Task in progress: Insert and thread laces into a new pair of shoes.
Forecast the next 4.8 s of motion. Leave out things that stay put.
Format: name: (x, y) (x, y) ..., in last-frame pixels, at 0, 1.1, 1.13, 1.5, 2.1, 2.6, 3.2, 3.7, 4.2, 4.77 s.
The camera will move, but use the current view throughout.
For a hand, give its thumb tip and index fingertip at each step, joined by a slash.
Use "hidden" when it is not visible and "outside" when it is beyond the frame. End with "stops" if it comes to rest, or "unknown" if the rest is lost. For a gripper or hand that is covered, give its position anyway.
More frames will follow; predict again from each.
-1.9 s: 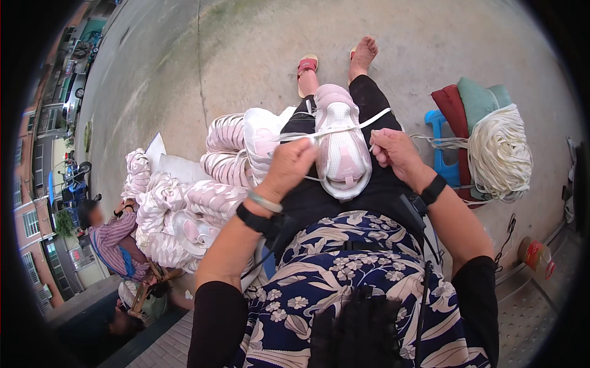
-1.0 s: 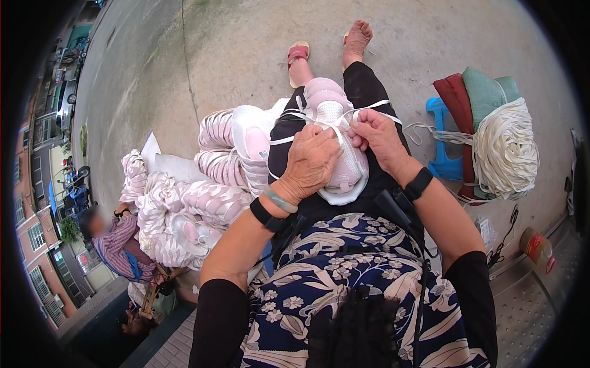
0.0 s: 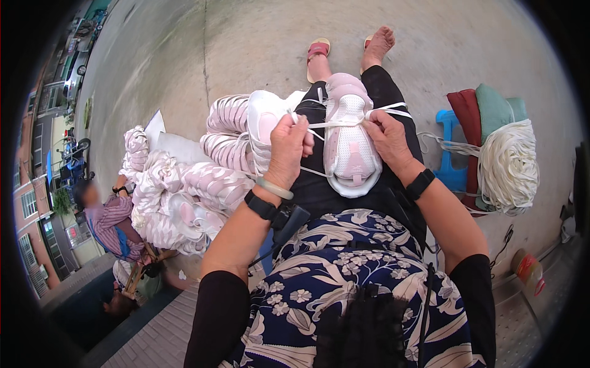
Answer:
white shoelace: (341, 123) (337, 117) (337, 118) (337, 117) (338, 117) (341, 117) (343, 116) (336, 116) (335, 123) (330, 120)
left hand: (304, 117)/(307, 126) (334, 122)/(328, 124) (332, 121)/(326, 123) (328, 113)/(322, 114) (331, 116)/(324, 114) (334, 115)/(328, 109) (345, 145)/(333, 117) (337, 137)/(332, 129) (330, 137)/(335, 124) (333, 130)/(331, 127)
right hand: (364, 124)/(368, 123) (353, 148)/(348, 125) (353, 148)/(348, 125) (353, 147)/(347, 125) (353, 148)/(348, 125) (353, 146)/(349, 123) (355, 134)/(350, 121) (343, 135)/(344, 120) (343, 133)/(344, 121) (338, 132)/(337, 131)

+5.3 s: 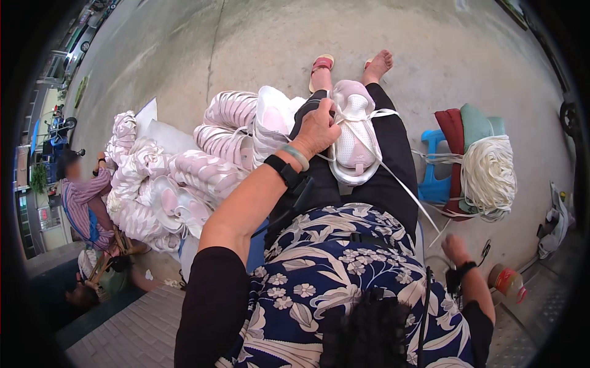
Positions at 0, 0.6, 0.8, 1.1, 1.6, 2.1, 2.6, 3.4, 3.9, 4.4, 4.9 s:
white shoelace: (359, 137) (358, 135) (358, 135) (359, 133) (360, 131) (355, 135) (363, 116) (363, 121) (370, 119) (347, 126) (346, 127)
left hand: (337, 125)/(332, 111) (337, 106)/(326, 95) (335, 102)/(328, 94) (333, 100)/(335, 97) (344, 102)/(336, 112) (340, 102)/(340, 108) (353, 121)/(342, 91) (357, 130)/(354, 101) (363, 130)/(362, 127) (240, 165)/(234, 169) (161, 182)/(161, 188)
right hand: (441, 231)/(443, 235) (443, 202)/(438, 196) (448, 204)/(444, 195) (474, 194)/(469, 187) (493, 219)/(488, 211) (472, 235)/(472, 242) (354, 143)/(368, 118) (370, 137)/(368, 130) (371, 135)/(362, 130) (372, 142)/(380, 127) (375, 136)/(379, 126)

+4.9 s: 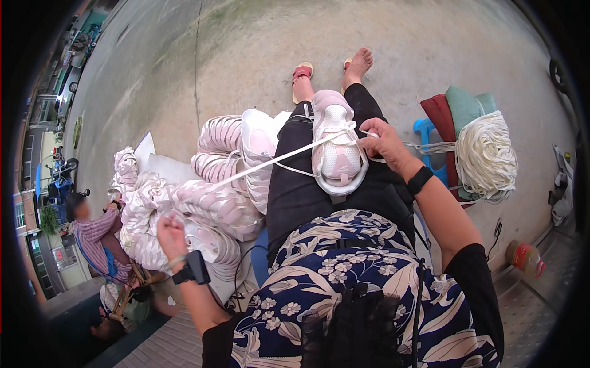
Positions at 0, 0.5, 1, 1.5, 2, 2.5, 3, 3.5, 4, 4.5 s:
white shoelace: (327, 139) (321, 137) (317, 139) (324, 141) (327, 141) (331, 132) (333, 124) (330, 130) (333, 138) (363, 182)
left hand: (166, 217)/(167, 222) (117, 215)/(126, 224) (123, 220)/(131, 226) (127, 250)/(133, 257) (142, 210)/(148, 212) (317, 132)/(316, 121) (333, 126)/(331, 113) (332, 136)/(330, 118) (337, 153)/(330, 108) (359, 191)/(359, 197)
right hand: (358, 142)/(361, 131) (350, 125)/(354, 127) (354, 126)/(354, 124) (352, 127)/(352, 124) (365, 130)/(364, 133) (347, 132)/(339, 132) (340, 126)/(329, 126) (336, 130)/(326, 134) (349, 129)/(340, 130) (451, 105)/(449, 110)

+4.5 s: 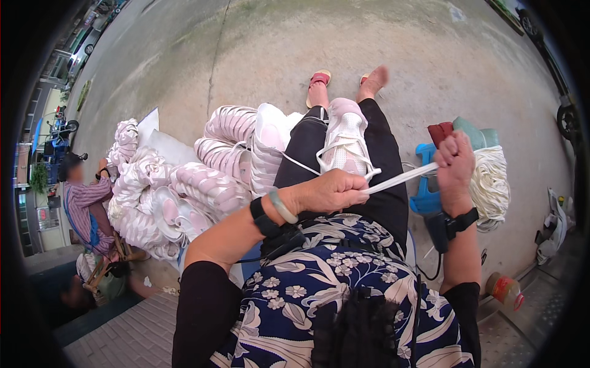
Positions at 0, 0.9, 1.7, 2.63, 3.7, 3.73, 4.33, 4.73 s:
white shoelace: (369, 189) (357, 167) (357, 160) (360, 156) (364, 154) (365, 155) (364, 164) (361, 166)
left hand: (366, 195)/(363, 201) (376, 221)/(366, 223) (385, 220)/(371, 220) (387, 221)/(376, 220) (382, 218)/(371, 218) (379, 216)/(370, 217) (386, 237)/(376, 233) (396, 239)/(387, 233)
right hand: (459, 132)/(456, 136) (365, 165)/(374, 160) (368, 150)/(370, 146) (370, 136)/(369, 132) (370, 151)/(371, 147) (370, 151)/(372, 147) (374, 160)/(377, 156) (356, 171)/(353, 150)

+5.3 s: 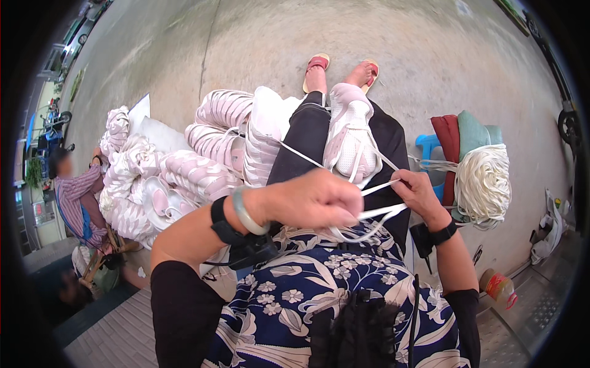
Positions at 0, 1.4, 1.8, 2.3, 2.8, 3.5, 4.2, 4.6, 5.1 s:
white shoelace: (378, 170) (357, 136) (353, 135) (351, 133) (358, 130) (350, 135) (359, 133) stops
left hand: (353, 222)/(350, 223) (312, 149)/(320, 139) (322, 146)/(331, 135) (283, 147)/(281, 150) (147, 148)/(149, 146) (221, 148)/(219, 156) (344, 156)/(355, 136) (347, 158)/(358, 133) (348, 158)/(360, 132)
right hand: (392, 183)/(392, 183) (392, 166)/(393, 156) (379, 153)/(378, 150) (404, 155)/(404, 156) (513, 183)/(513, 179) (433, 170)/(431, 176) (376, 135)/(375, 136) (368, 132)/(368, 131) (369, 133)/(369, 132)

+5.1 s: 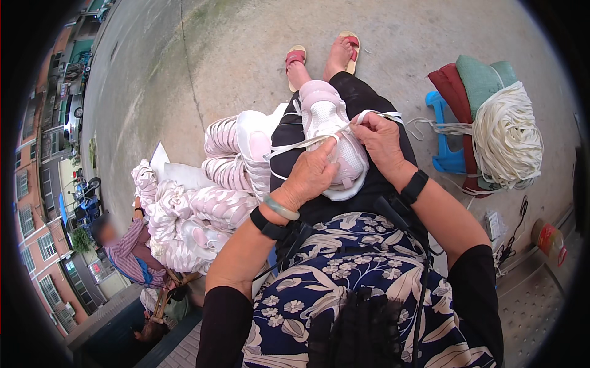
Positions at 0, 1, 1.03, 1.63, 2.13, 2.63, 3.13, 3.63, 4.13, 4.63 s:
white shoelace: (340, 131) (322, 137) (323, 136) (329, 132) (331, 130) (329, 132) (323, 135) (322, 135) (329, 135) (365, 125)
left hand: (336, 166)/(340, 132) (262, 149)/(268, 154) (274, 149)/(279, 154) (312, 138)/(312, 147) (316, 136)/(313, 140) (323, 144)/(305, 138) (317, 156)/(311, 138) (313, 152)/(315, 135) (314, 148)/(318, 134) (318, 150)/(315, 140)
right hand: (352, 127)/(353, 126) (348, 138)/(355, 128) (349, 138)/(355, 128) (355, 134)/(359, 132) (356, 134)/(358, 129) (358, 132)/(360, 128) (327, 147)/(327, 144) (321, 145)/(323, 142) (346, 146)/(351, 147) (467, 207)/(471, 206)

